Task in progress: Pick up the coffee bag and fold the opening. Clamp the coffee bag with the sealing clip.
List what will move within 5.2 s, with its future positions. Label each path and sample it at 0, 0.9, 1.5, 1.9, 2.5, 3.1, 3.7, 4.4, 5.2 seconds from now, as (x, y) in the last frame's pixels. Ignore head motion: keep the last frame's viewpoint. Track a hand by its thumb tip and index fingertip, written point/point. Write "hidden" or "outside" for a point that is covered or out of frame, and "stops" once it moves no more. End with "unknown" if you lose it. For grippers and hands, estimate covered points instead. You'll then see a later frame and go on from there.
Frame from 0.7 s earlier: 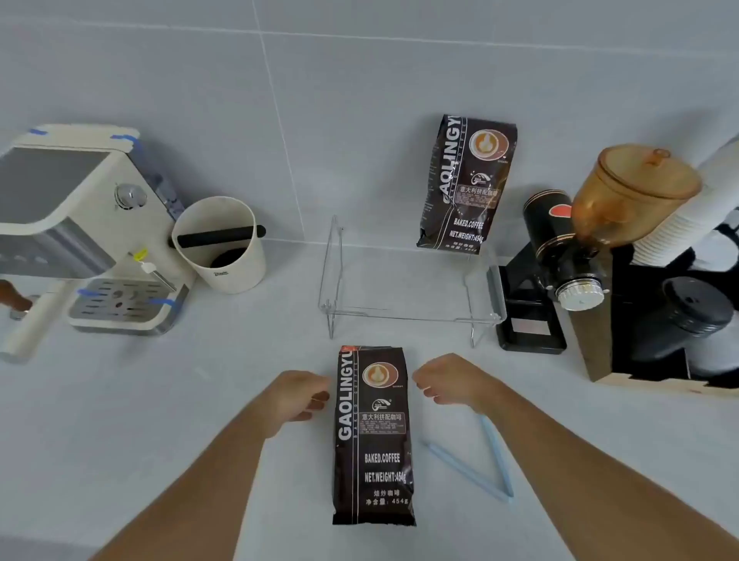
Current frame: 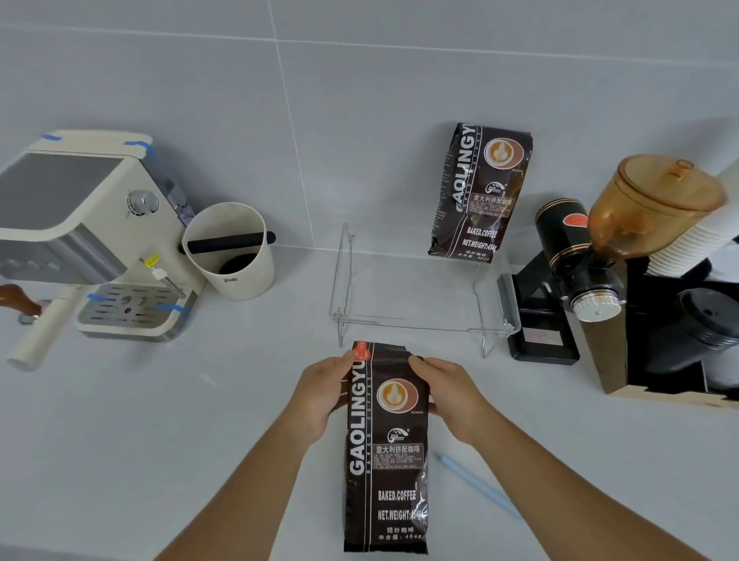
dark brown coffee bag: (387, 449) (378, 459) (374, 499) (377, 501) (380, 501) (385, 488) (388, 494) (396, 478) (422, 446)
light blue sealing clip: (478, 485) (478, 485) (478, 485) (478, 485) (478, 485) (478, 485) (493, 473) (516, 411) (448, 418)
left hand: (358, 351)/(366, 372) (348, 406)/(336, 366) (340, 450)/(339, 446) (356, 456)/(360, 442) (354, 463)/(363, 455) (344, 459)/(354, 461) (345, 476)/(359, 472) (346, 442)/(361, 441) (381, 408)/(393, 402)
right hand: (409, 360)/(401, 372) (423, 414)/(422, 394) (396, 445)/(387, 449) (389, 431)/(384, 434) (401, 458)/(391, 461) (478, 438)/(474, 432) (522, 490)/(525, 506) (561, 422)/(563, 426) (484, 403)/(482, 406)

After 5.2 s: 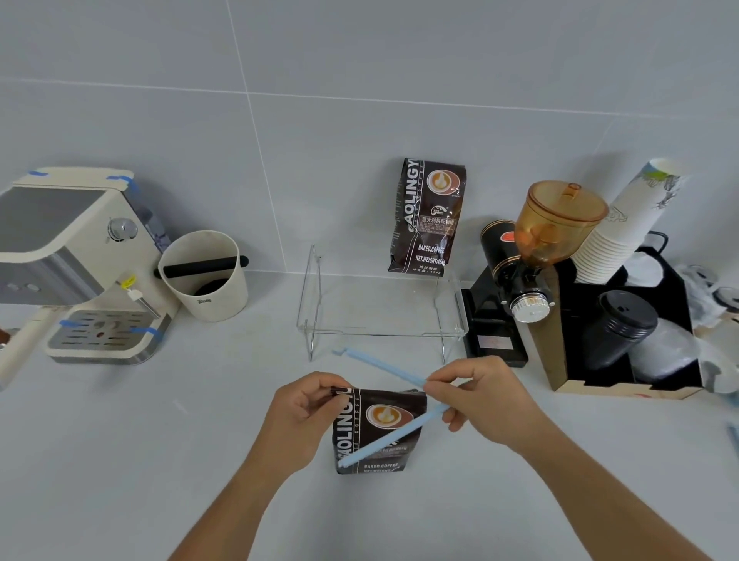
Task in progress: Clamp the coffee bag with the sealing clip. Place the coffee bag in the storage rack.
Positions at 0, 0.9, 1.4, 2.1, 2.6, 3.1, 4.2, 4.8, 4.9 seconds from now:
dark brown coffee bag: (376, 431) (369, 428) (367, 425) (368, 429) (367, 430) (369, 430) (351, 199) (351, 215) (351, 214)
light blue sealing clip: (398, 405) (364, 390) (362, 388) (365, 392) (364, 393) (360, 390) (342, 139) (345, 173) (345, 170)
left hand: (340, 401)/(349, 391) (332, 399)/(295, 347) (334, 411)/(321, 356) (322, 396)/(301, 399) (331, 415)/(337, 398) (335, 447)/(338, 419) (314, 214)/(323, 187) (326, 227)/(334, 202) (327, 224)/(334, 202)
right hand: (427, 386)/(425, 389) (409, 404)/(392, 387) (405, 397)/(394, 391) (402, 401)/(396, 388) (403, 417)/(397, 387) (403, 428)/(387, 416) (385, 196)/(370, 184) (377, 219)/(364, 204) (377, 216)/(365, 202)

